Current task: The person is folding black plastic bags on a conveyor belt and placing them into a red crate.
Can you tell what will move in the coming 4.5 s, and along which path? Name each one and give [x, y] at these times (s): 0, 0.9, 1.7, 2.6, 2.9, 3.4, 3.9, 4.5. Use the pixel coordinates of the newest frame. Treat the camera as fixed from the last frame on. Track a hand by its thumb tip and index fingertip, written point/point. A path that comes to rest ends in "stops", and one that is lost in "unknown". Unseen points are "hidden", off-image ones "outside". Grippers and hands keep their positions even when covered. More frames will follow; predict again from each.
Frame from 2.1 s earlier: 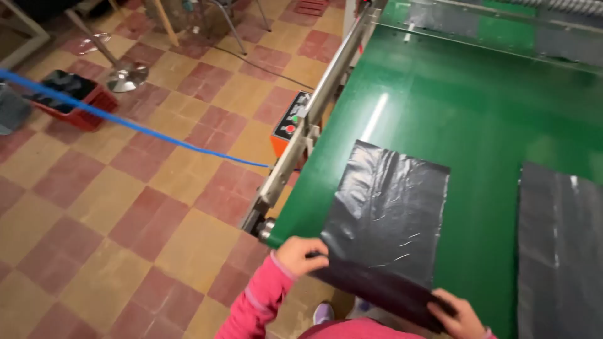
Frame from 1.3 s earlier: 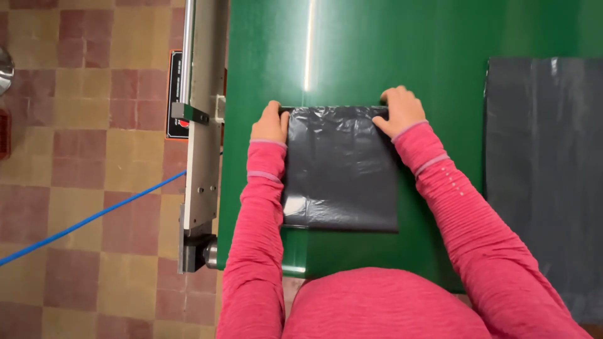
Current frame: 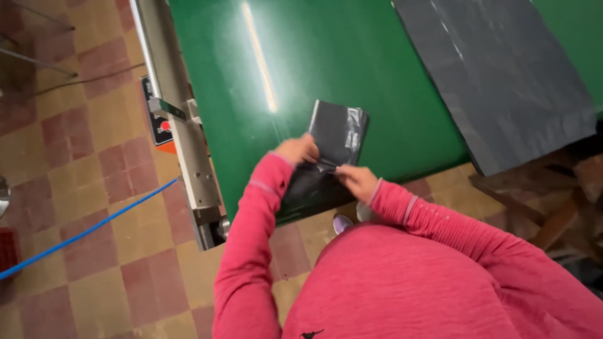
black plastic bag: [328, 151] [276, 134] [276, 134] [276, 134] [276, 134] [276, 134] [276, 134] [273, 157]
black plastic bag: [499, 71] [451, 47] [409, 62] [437, 43] [435, 67] [447, 79] [389, 105] [281, 133]
left hand: [309, 136]/[315, 156] [439, 153]/[446, 138] [350, 32]/[332, 29] [400, 103]/[398, 85] [425, 75]/[418, 88] [428, 59]/[410, 52] [365, 117]/[355, 116] [260, 128]/[243, 119]
right hand: [342, 178]/[335, 172] [536, 127]/[528, 100] outside [442, 94]/[428, 73] [427, 117]/[416, 108] [464, 83]/[451, 75] [393, 111]/[399, 91] [292, 139]/[301, 127]

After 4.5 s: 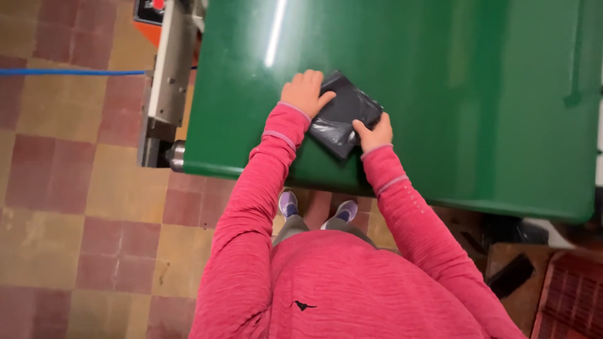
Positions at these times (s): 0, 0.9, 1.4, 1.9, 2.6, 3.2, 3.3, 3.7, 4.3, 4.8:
black plastic bag: [332, 130] [519, 255] outside hidden hidden hidden hidden hidden hidden hidden
black plastic bag: [346, 108] [519, 256] outside hidden hidden hidden hidden hidden hidden hidden
black plastic bag: hidden hidden hidden hidden [354, 13] [354, 13] [251, 150] [286, 218] [285, 173] [298, 171]
left hand: [332, 95]/[319, 78] [529, 275]/[553, 262] [470, 280]/[481, 261] [467, 295]/[468, 277] [319, 277]/[317, 263] [228, 266]/[225, 235] [223, 271]/[218, 242] [209, 285]/[207, 276] [226, 124]/[213, 119] [214, 132]/[249, 132]
right hand: [356, 120]/[370, 111] [535, 272]/[556, 268] outside outside [353, 252]/[370, 225] [278, 273]/[272, 235] [285, 279]/[277, 248] [344, 288]/[342, 281] [318, 124]/[323, 109] [343, 152]/[342, 147]

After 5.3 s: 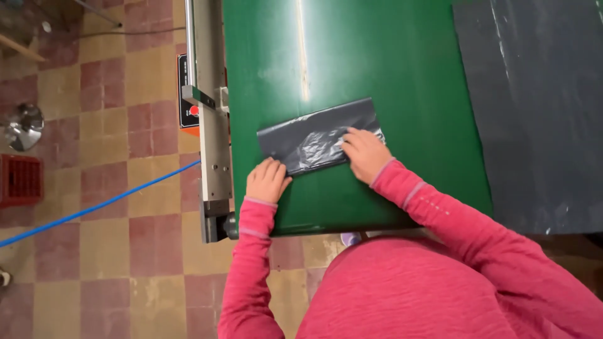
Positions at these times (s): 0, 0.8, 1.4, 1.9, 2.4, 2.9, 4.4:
black plastic bag: [318, 138] [342, 145] [304, 122] stops
black plastic bag: [539, 108] [539, 108] [492, 59] [460, 41] [449, 53] [452, 36] [503, 56]
left hand: [289, 177]/[283, 165] [324, 141]/[309, 151] [477, 150]/[502, 130] [431, 32]/[428, 35] outside [371, 25]/[406, 18] [490, 23]/[475, 20]
right hand: [351, 159]/[341, 147] [362, 148]/[357, 145] [563, 152]/[576, 104] outside outside outside [529, 55]/[522, 50]

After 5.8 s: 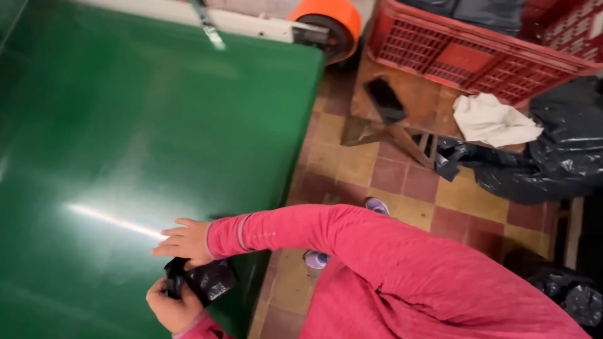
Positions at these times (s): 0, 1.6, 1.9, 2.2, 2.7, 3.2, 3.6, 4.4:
left hand: [186, 283]/[169, 286] [340, 275]/[324, 273] outside outside outside outside outside outside

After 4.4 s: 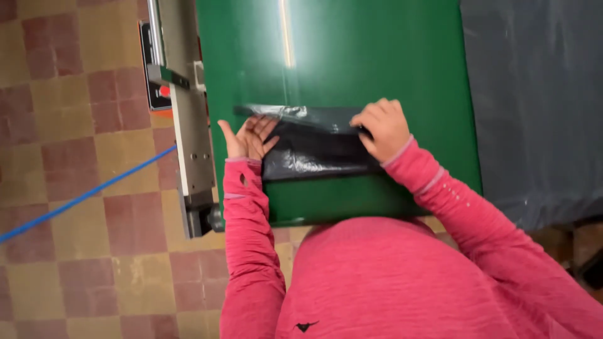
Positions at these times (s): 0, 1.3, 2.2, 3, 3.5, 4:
black plastic bag: [316, 141] [352, 156] [309, 136] stops
black plastic bag: [537, 104] [537, 104] [543, 73] [484, 43] [505, 45] [534, 48]
left hand: [221, 123]/[263, 115] [334, 157]/[322, 162] [547, 165]/[552, 157] [427, 10]/[410, 3] [402, 40]/[418, 36] [458, 97]/[465, 84]
right hand: [358, 134]/[353, 125] [375, 166]/[369, 164] outside outside [562, 61]/[563, 53] [528, 96]/[530, 71]

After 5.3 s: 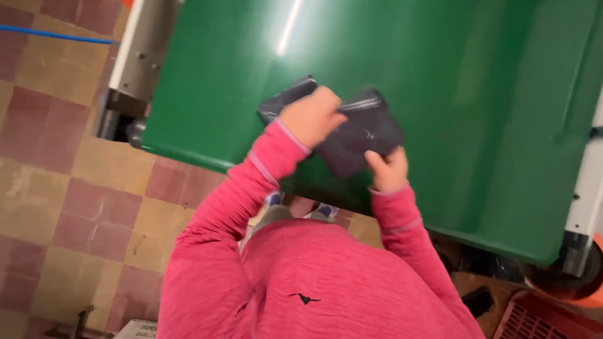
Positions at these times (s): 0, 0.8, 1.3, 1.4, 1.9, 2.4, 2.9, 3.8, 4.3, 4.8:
black plastic bag: [285, 102] [300, 128] [437, 258] [462, 304] [483, 302] outside hidden hidden hidden hidden
black plastic bag: [360, 134] [309, 117] [452, 267] [473, 310] [490, 304] outside hidden hidden hidden hidden
black plastic bag: hidden hidden hidden hidden hidden hidden outside [163, 84] [182, 92] [190, 95]
left hand: [345, 123]/[337, 111] [301, 111]/[297, 100] [439, 257]/[457, 249] [433, 269]/[451, 260] [399, 267]/[407, 262] [333, 239]/[335, 232] [221, 186]/[217, 167] [120, 192]/[118, 170] [88, 26]/[79, 26] [136, 32]/[121, 14]
right hand: [371, 155]/[380, 136] [315, 135]/[340, 100] [445, 275]/[456, 272] [468, 319]/[477, 321] [481, 313]/[503, 332] [380, 228]/[401, 217] [253, 184]/[264, 150] [204, 202]/[199, 191] [216, 51]/[218, 49] [216, 48]/[224, 32]

